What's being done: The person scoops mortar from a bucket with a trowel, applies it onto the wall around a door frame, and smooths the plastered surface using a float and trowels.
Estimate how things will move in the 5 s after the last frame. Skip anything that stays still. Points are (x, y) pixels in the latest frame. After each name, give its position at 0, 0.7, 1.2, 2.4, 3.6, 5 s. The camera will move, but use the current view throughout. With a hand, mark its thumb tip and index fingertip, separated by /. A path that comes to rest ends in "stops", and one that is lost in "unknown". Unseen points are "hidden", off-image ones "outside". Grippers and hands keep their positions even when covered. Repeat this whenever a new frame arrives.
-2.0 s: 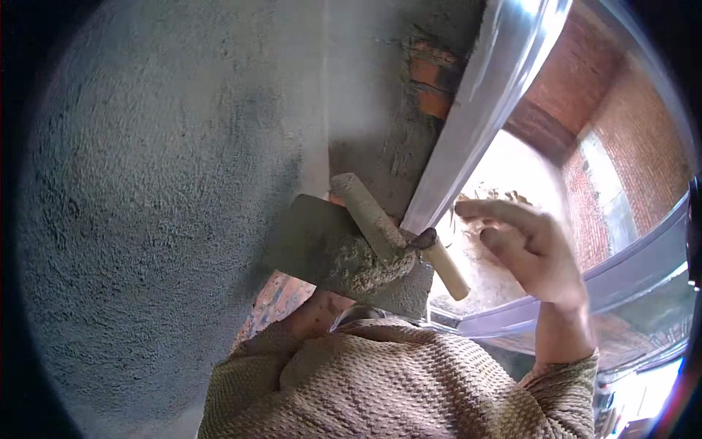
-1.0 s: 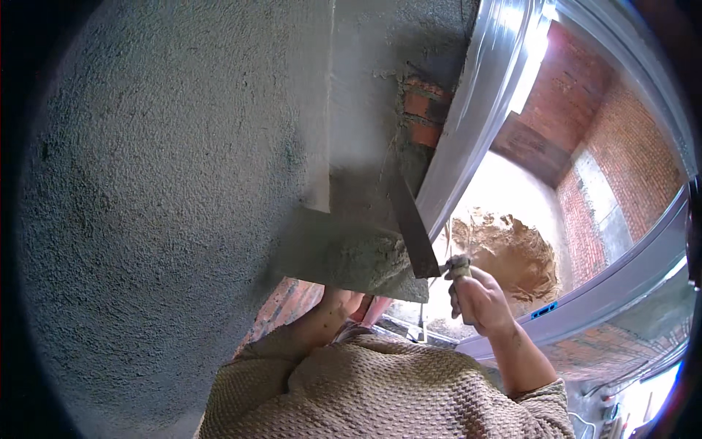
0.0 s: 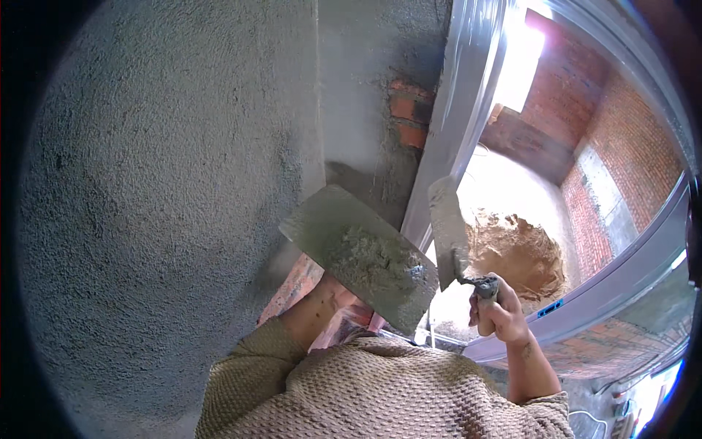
large rectangular plastering float: (360, 258) (355, 248) (358, 254) (332, 255) (346, 247) (368, 104)
small wooden-handled trowel: (452, 248) (484, 233) (474, 229) (487, 192) (422, 200) (527, 190)
left hand: (356, 252)/(369, 250) (345, 255)/(361, 246) (355, 277)/(362, 265) (327, 250)/(346, 237) (333, 243)/(349, 225) (369, 129)/(357, 135)
right hand: (486, 302)/(477, 296) (481, 298)/(478, 286) (454, 278)/(457, 266) (485, 264)/(491, 246) (483, 252)/(478, 234) (518, 252)/(527, 241)

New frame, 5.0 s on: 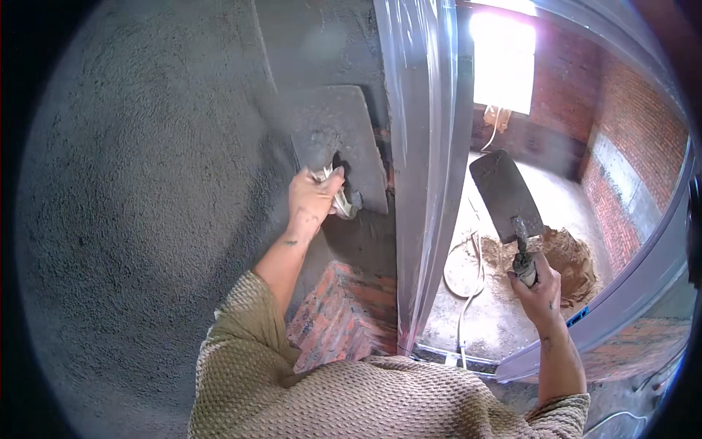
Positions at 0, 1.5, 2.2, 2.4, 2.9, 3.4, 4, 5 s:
large rectangular plastering float: (338, 150) (343, 111) outside (311, 0) (353, 278) (345, 316) stops
small wooden-handled trowel: (511, 211) (538, 214) (553, 241) (547, 245) (405, 213) (366, 179) (327, 16) (424, 218)
left hand: (341, 176)/(334, 183) (342, 111)/(334, 119) outside outside (346, 310)/(341, 297) (342, 337)/(331, 331) (338, 338)/(328, 331) (338, 336)/(333, 327)
right hand: (513, 278)/(523, 264) (532, 294)/(542, 283) (542, 314)/(553, 305) (534, 318)/(544, 309) (441, 267)/(449, 246) (402, 214)/(411, 195) (370, 49)/(382, 34) (448, 260)/(461, 249)

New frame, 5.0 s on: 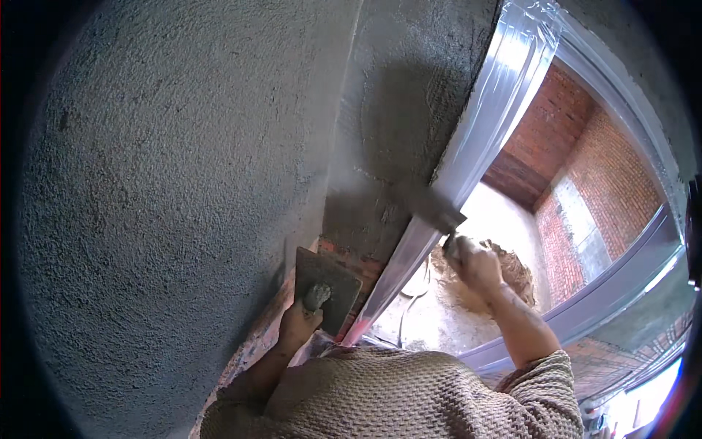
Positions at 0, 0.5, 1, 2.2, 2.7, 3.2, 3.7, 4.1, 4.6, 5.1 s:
large rectangular plastering float: (324, 294) (326, 301) (332, 302) (332, 307) (338, 285) (356, 270) (392, 257) (375, 246) (391, 225) (426, 85)
small wooden-handled trowel: (434, 212) (414, 222) (433, 146) (406, 273) (404, 231) (421, 214) (378, 205) (350, 209) (333, 200) (161, 246)
left hand: (319, 317)/(311, 307) (317, 323)/(310, 309) (323, 323)/(315, 312) (327, 326)/(317, 314) (342, 303)/(323, 292) (356, 288)/(345, 264) (404, 291)/(399, 264) (396, 282)/(394, 265) (376, 295)/(376, 270) (244, 283)/(216, 269)
right hand: (451, 255)/(462, 247) (428, 272)/(438, 263) (454, 214)/(467, 193) (423, 309)/(431, 298) (422, 297)/(426, 281) (423, 292)/(430, 270) (388, 282)/(397, 258) (397, 283)/(399, 260) (401, 270)/(415, 243) (407, 118)/(432, 109)

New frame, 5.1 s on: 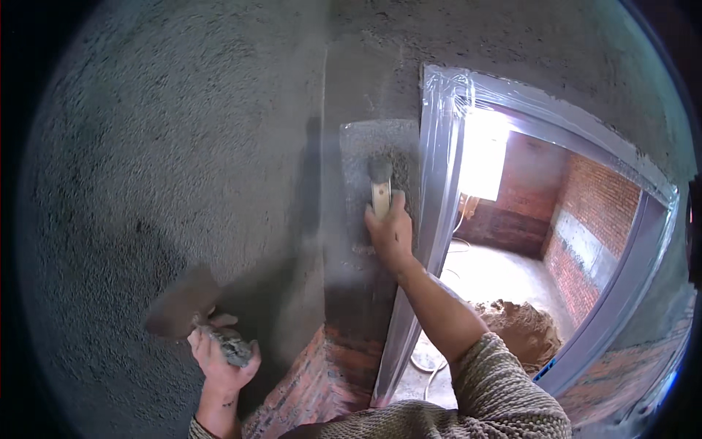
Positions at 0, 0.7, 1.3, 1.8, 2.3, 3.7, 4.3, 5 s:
large rectangular plastering float: (380, 184) (383, 160) (388, 61) (381, 123) (414, 72) (398, 47) (355, 123) (366, 48)
small wooden-handled trowel: (195, 313) (214, 321) (215, 322) (222, 309) (239, 306) (258, 303) (272, 305) (278, 325)
left hand: (255, 345)/(235, 332) (252, 349)/(235, 336) (253, 352)/(234, 335) (255, 352)/(235, 334) (263, 346)/(239, 336) (263, 346)/(238, 323) (266, 354)/(241, 328) (270, 356)/(244, 331)
right hand: (369, 215)/(389, 202) (361, 180)/(378, 172) (372, 59)/(386, 58) (364, 135)/(382, 132) (399, 78)/(413, 81) (433, 52)/(421, 37) (354, 114)/(353, 113) (360, 24)/(359, 23)

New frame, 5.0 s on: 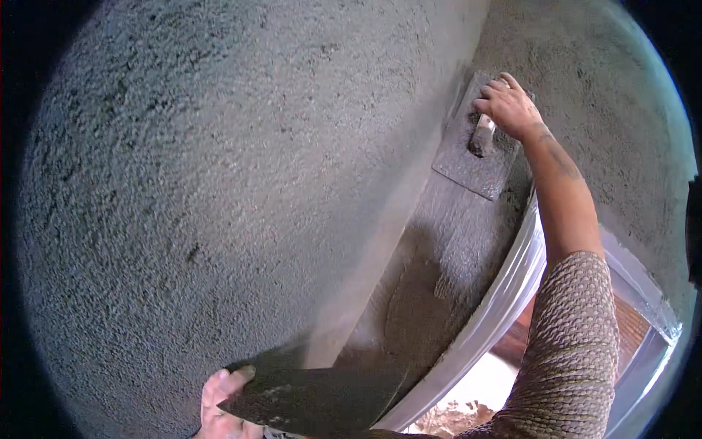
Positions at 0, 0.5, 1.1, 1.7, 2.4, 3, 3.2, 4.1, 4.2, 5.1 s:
large rectangular plastering float: (484, 136) (520, 113) (590, 125) (510, 143) (573, 141) (562, 127) (539, 141) (578, 114) (571, 104) (473, 213)
small wooden-handled trowel: (307, 399) (306, 398) (286, 369) (308, 376) (306, 380) (304, 379) (298, 376) (300, 382) (294, 380) (287, 362)
left hand: (283, 425)/(265, 394) (287, 432)/(260, 416) (283, 427)/(268, 400) (291, 429)/(260, 419) (289, 420)/(262, 400) (281, 421)/(258, 404) (282, 422)/(258, 405) (282, 420)/(260, 397) (280, 421)/(258, 398) (284, 416)/(257, 404)
right hand: (488, 109)/(486, 108) (534, 91)/(535, 88) (600, 133)/(597, 149) (538, 136)/(537, 128) (592, 148)/(589, 138) (592, 135)/(590, 126) (569, 139)/(567, 131) (593, 127)/(605, 124) (588, 111)/(598, 116) (458, 224)/(472, 222)

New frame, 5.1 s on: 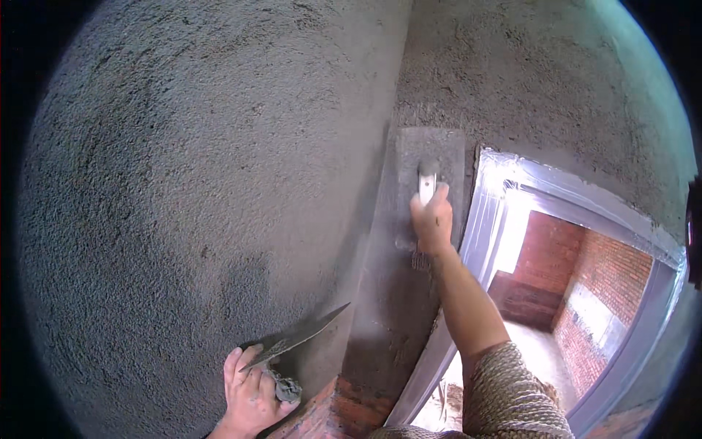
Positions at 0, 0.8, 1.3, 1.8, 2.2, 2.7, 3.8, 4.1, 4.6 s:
large rectangular plastering float: (430, 189) (443, 134) (493, 69) (444, 116) (475, 91) (507, 95) (499, 62) (399, 200) (386, 347)
small wooden-handled trowel: (291, 342) (294, 346) (300, 348) (305, 348) (305, 347) (302, 343) (306, 344) (276, 331) (239, 348)
left hand: (295, 390)/(272, 383) (297, 395)/(275, 375) (296, 396)/(276, 378) (297, 398)/(275, 382) (299, 396)/(275, 381) (309, 391)/(283, 374) (292, 390)/(278, 384) (290, 386)/(275, 374) (290, 403)/(275, 386)
right hand: (418, 202)/(432, 197) (431, 130)/(448, 131) (508, 70)/(512, 59) (460, 117)/(456, 104) (495, 97)/(494, 85) (526, 99)/(520, 82) (500, 72)/(514, 65) (428, 222)/(440, 204) (396, 373)/(404, 361)

